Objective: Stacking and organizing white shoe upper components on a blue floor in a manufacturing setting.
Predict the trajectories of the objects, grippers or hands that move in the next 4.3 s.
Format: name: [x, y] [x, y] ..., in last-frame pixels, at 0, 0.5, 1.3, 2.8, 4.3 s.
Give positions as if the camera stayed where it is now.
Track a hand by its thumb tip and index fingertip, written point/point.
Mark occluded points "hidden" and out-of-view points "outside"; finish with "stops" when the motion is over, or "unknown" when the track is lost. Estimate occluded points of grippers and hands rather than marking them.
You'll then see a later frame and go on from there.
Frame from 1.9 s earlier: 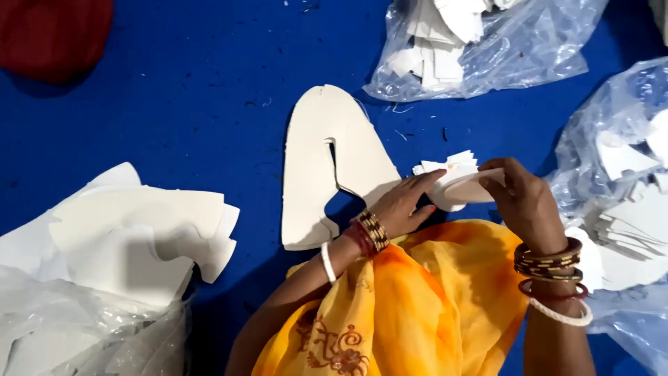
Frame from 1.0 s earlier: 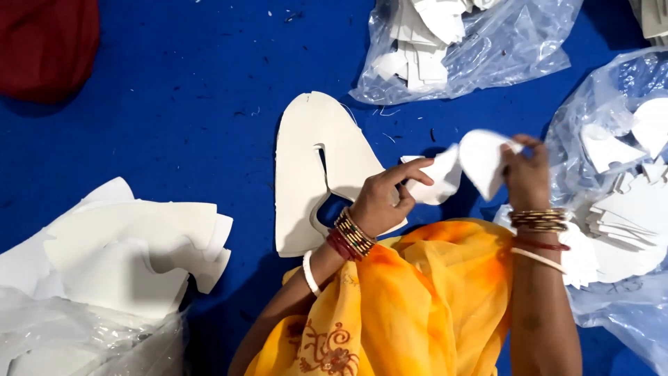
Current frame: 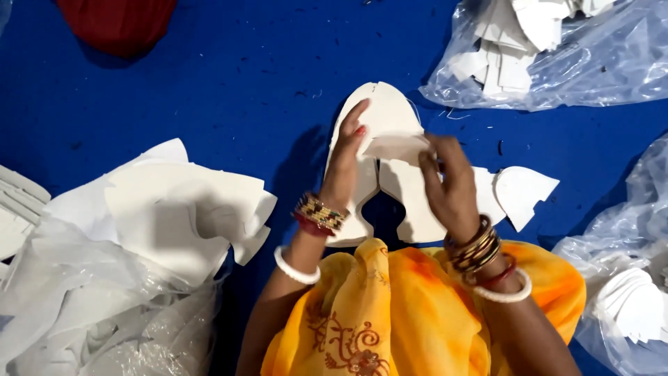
small white toe cap piece: [396, 148] [376, 108] [374, 113] stops
left hand: [360, 129]/[364, 99] [364, 123]/[357, 116] [366, 128]/[354, 120] [361, 129]/[349, 130] [190, 197]/[117, 196]
right hand: [422, 157]/[425, 137] [390, 119]/[394, 112] [388, 122]/[399, 112] [386, 128]/[397, 114] [361, 153]/[369, 114]

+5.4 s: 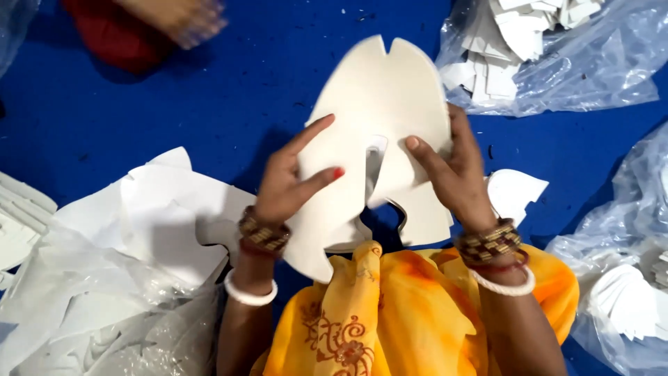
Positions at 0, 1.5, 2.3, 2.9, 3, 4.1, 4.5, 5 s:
small white toe cap piece: [515, 193] [515, 193] [515, 193] [518, 198] [515, 198] [431, 117] [402, 101] [385, 124]
cream U-shaped shoe upper: [374, 134] [384, 156] stops
left hand: [343, 176]/[334, 122] [345, 178]/[346, 159] [363, 182]/[370, 164] [435, 202]/[455, 191] [467, 223]/[499, 207] [371, 206]/[339, 159] [378, 197]/[336, 155] [370, 134]/[364, 133]

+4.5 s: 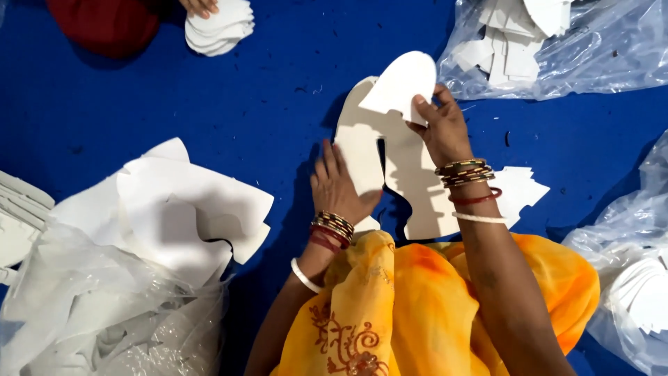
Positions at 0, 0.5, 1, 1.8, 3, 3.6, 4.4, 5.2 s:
small white toe cap piece: [403, 86] [386, 112] [385, 112] [384, 114] [381, 116] [389, 101] [385, 115] [385, 115]
cream U-shaped shoe upper: [190, 209] [190, 209] [190, 209] [190, 209] [190, 209] [190, 209] [200, 198] [251, 129]
left hand: [377, 191]/[332, 146] [368, 123]/[362, 121] [368, 126]/[362, 121] [368, 128]/[360, 126] [367, 131]/[353, 123] [386, 173]/[367, 126] [239, 199]/[190, 189] [259, 190]/[248, 172]
right hand: [421, 96]/[423, 88] [397, 117]/[400, 108] [394, 118]/[402, 105] [391, 120]/[407, 103] [386, 128]/[403, 105] [376, 127]/[380, 93] [415, 128]/[421, 102] [459, 163]/[462, 135]

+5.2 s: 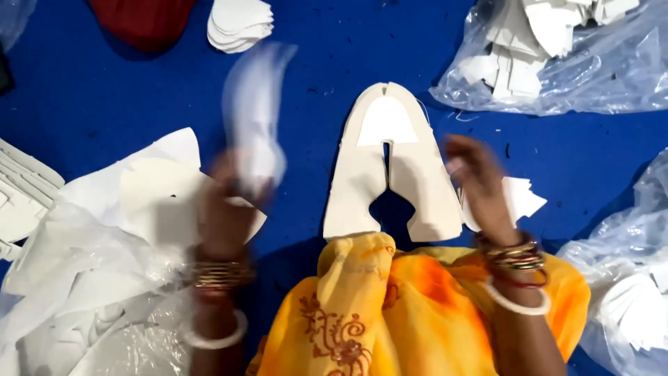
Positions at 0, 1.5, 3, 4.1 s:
cream U-shaped shoe upper: [256, 125] [398, 149] stops
small white toe cap piece: hidden [508, 203] [443, 101] [392, 117]
left hand: [259, 185]/[251, 167] [412, 167]/[395, 124] [417, 161]/[430, 151] [382, 129]/[372, 121]
right hand: [455, 171]/[460, 144] [492, 211]/[508, 174] [470, 117]/[484, 92] [408, 127]/[418, 116]

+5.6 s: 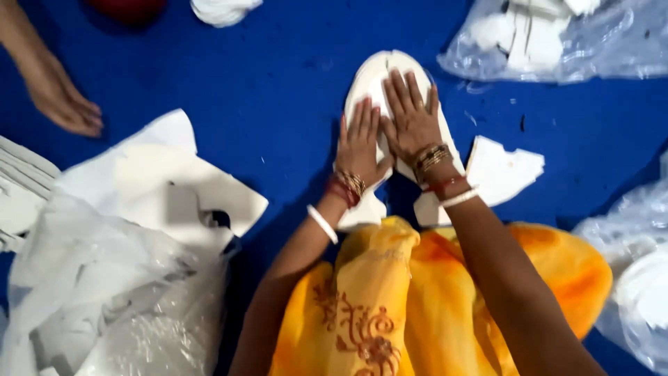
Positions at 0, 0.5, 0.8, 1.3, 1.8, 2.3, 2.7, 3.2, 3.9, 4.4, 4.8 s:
cream U-shaped shoe upper: hidden hidden hidden [128, 199] [210, 173] [202, 170] [160, 66] [372, 125] [368, 141] [384, 141] [393, 134]
left hand: [392, 151]/[377, 104] [266, 176]/[244, 161] [217, 223]/[203, 210] [179, 191]/[161, 179] [274, 184]/[282, 167] [182, 153]/[149, 160] [206, 142]/[133, 113] [333, 154]/[291, 92] [328, 145]/[347, 129] [358, 129]/[355, 96] [357, 115]/[361, 91]
right hand: [382, 115]/[388, 77] [397, 111]/[409, 75] [451, 116]/[456, 101] [450, 118]/[447, 111] [448, 119]/[443, 116] [448, 126]/[445, 120] [424, 136]/[422, 119] [412, 152]/[399, 125] [405, 140]/[419, 88] [412, 114]/[428, 108] [427, 117]/[421, 93]

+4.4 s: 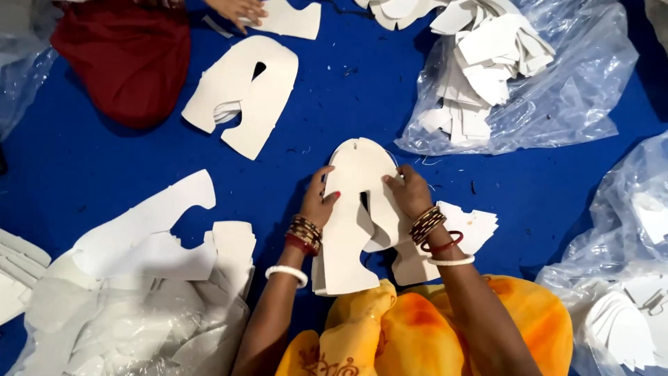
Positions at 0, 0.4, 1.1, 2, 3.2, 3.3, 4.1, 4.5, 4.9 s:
small white toe cap piece: hidden hidden hidden [450, 215] [574, 184] [569, 183] [591, 208] [451, 166] [367, 175]
left hand: [339, 195]/[334, 168] [337, 183]/[340, 163] [382, 214]/[371, 176] [429, 229]/[432, 205] [462, 240]/[456, 199] [463, 244]/[465, 205] [468, 283]/[479, 238] [462, 252]/[474, 249] [325, 185]/[341, 183]
right hand: [385, 179]/[398, 173] [397, 180]/[389, 161] [415, 206]/[408, 182] [463, 204]/[498, 184] [611, 212]/[613, 207] [601, 208]/[600, 205] [614, 228]/[623, 226] [475, 176]/[487, 157] [388, 183]/[390, 165]

